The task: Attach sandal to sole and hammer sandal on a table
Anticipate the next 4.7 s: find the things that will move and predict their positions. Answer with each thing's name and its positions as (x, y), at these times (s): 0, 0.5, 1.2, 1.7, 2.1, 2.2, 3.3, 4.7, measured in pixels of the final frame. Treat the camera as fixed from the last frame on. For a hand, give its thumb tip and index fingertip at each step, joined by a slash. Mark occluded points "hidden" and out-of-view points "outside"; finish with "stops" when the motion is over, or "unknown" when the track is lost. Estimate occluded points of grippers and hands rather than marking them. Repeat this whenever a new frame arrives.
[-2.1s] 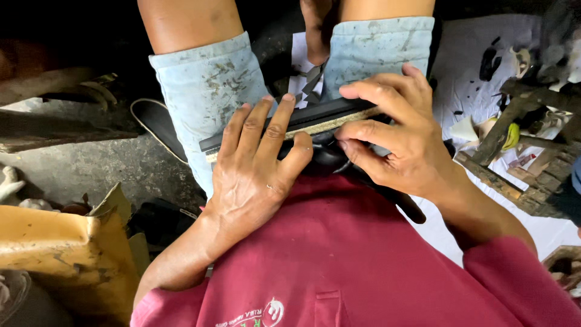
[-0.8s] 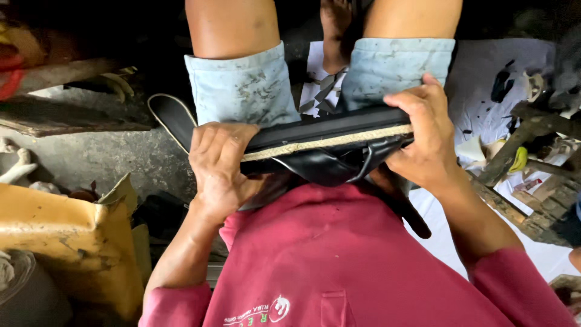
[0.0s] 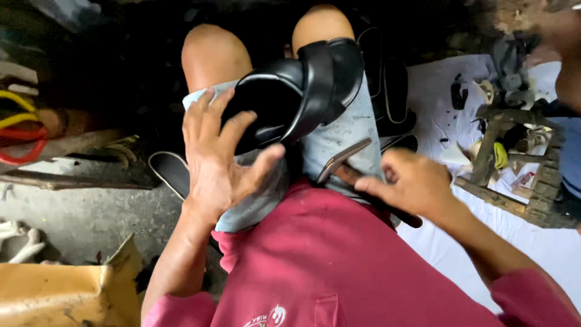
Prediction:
black cross-strap sandal: (295, 95) (314, 94) (352, 161) (319, 227) (277, 207) (281, 170) (294, 118) (294, 123)
cobbler's hammer: (361, 182) (496, 188) (425, 165) (439, 137) (404, 179) (435, 187) (333, 169) (325, 143)
left hand: (278, 143)/(246, 112) (303, 145)/(289, 107) (336, 171)/(301, 113) (258, 163)/(286, 118) (265, 192)/(268, 197) (257, 180)/(266, 178) (278, 121)/(290, 115) (268, 101)/(298, 115)
right hand: (368, 170)/(391, 161) (431, 184)/(429, 181) (417, 187)/(397, 194) (416, 178)/(382, 173) (389, 179)/(376, 172) (406, 203)/(394, 194) (297, 166)/(325, 175) (294, 142)/(321, 153)

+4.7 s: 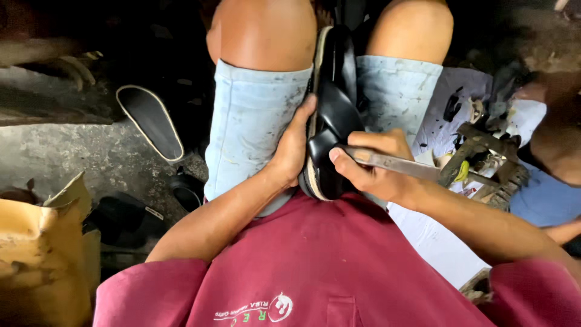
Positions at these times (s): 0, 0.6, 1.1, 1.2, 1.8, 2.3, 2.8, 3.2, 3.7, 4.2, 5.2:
black cross-strap sandal: (332, 114) (330, 117) (331, 111) (330, 115) (330, 111) (333, 112) (328, 186) (317, 179) (331, 127) (331, 135) (337, 142)
cobbler's hammer: (381, 162) (371, 162) (365, 165) (370, 164) (368, 160) (372, 172) (381, 240) (402, 193) (417, 95) (413, 128) (421, 127)
left hand: (316, 82)/(336, 103) (308, 92)/(335, 107) (306, 94)/(332, 104) (305, 95)/(331, 105) (307, 103)/(328, 112) (311, 102)/(325, 107) (282, 267)/(277, 150) (303, 85)/(344, 114) (313, 39)/(351, 36) (348, 17)/(375, 13) (350, 31)/(378, 39)
right hand: (337, 143)/(365, 165) (332, 156)/(359, 175) (331, 158)/(355, 176) (333, 155)/(358, 172) (333, 158)/(357, 174) (336, 172)/(362, 185) (335, 249)/(366, 253) (344, 187)/(375, 195) (356, 85)/(399, 112) (371, 98)/(407, 117) (371, 106)/(414, 118)

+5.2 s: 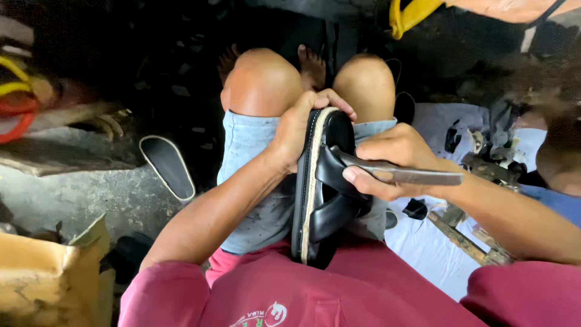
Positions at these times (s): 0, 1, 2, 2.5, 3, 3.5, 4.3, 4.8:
cobbler's hammer: (389, 174) (399, 150) (377, 180) (413, 192) (386, 214) (378, 202) (383, 253) (363, 234)
left hand: (329, 96)/(353, 101) (335, 108)/(358, 111) (318, 107)/(340, 109) (320, 114)/(338, 106) (316, 121)/(324, 101) (314, 120)/(334, 111) (315, 154)/(326, 168) (305, 140)/(328, 159)
right hand: (345, 158)/(383, 166) (355, 144)/(391, 161) (337, 169)/(372, 179) (372, 191)/(396, 204) (345, 208)/(376, 208) (339, 197)/(370, 196) (348, 241)/(371, 243) (327, 219)/(358, 233)

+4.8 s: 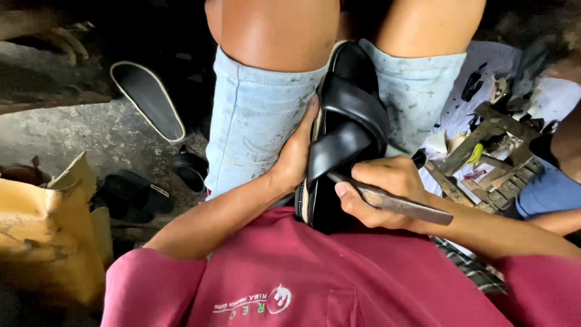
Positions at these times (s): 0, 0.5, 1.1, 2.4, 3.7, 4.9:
black cross-strap sandal: (343, 134) (343, 134) (341, 128) (338, 115) (330, 125) (339, 127)
cobbler's hammer: (383, 201) (373, 224) (360, 233) (430, 116) (412, 141) (405, 169)
left hand: (321, 78)/(345, 104) (321, 112)/(341, 124) (318, 111)/(343, 124) outside/(404, 23) outside/(348, 19) (359, 58)/(348, 61)
right hand: (343, 181)/(377, 199) (334, 206)/(364, 216) (322, 219)/(351, 222) (393, 84)/(420, 108) (362, 123)/(399, 136) (345, 151)/(394, 149)

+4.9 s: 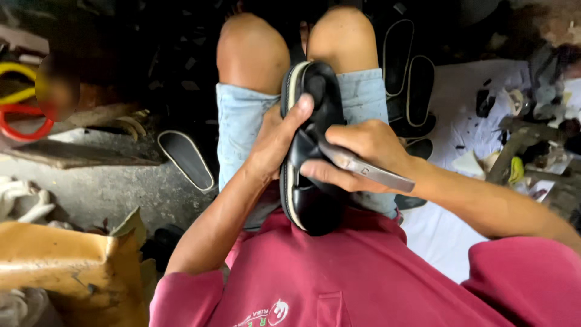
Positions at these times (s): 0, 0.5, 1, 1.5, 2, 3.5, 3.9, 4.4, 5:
black cross-strap sandal: (313, 148) (312, 137) (310, 138) (318, 144) (315, 139) (315, 122) (314, 113) (313, 113) (315, 124)
cobbler's hammer: (361, 169) (362, 153) (357, 154) (390, 199) (361, 174) (367, 185) (347, 157) (355, 155) (340, 189)
left hand: (309, 91)/(313, 97) (319, 91)/(316, 97) (326, 91)/(320, 97) (333, 121)/(314, 100) (325, 113)/(316, 103) (289, 116)/(300, 109) (281, 104)/(303, 110) (289, 104)/(309, 105) (279, 111)/(301, 113)
right hand: (308, 162)/(349, 154) (306, 156)/(344, 150) (306, 164)/(344, 158) (338, 184)/(372, 195) (319, 162)/(351, 172) (323, 179)/(353, 189) (305, 150)/(337, 163) (313, 145)/(344, 164) (305, 172)/(335, 182)

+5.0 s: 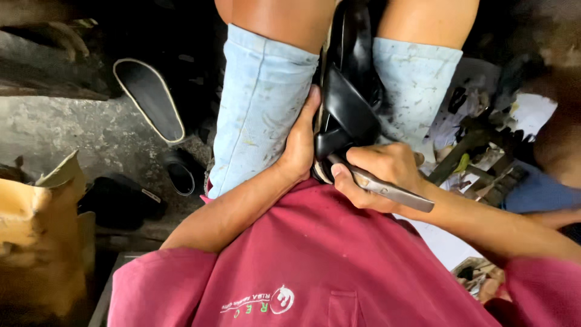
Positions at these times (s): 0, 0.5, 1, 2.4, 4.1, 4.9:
black cross-strap sandal: (345, 100) (336, 101) (354, 98) (336, 121) (370, 162) (425, 155)
cobbler's hammer: (377, 186) (365, 186) (375, 175) (381, 197) (415, 128) (450, 159)
left hand: (313, 76)/(324, 81) (309, 89)/(331, 93) (322, 89)/(339, 86) (304, 111)/(338, 117) (441, 114)/(375, 65) (460, 70)/(464, 31)
right hand: (339, 160)/(370, 176) (334, 174)/(363, 184) (348, 170)/(367, 177) (343, 195)/(373, 203) (413, 138)/(402, 136) (414, 136)/(449, 146)

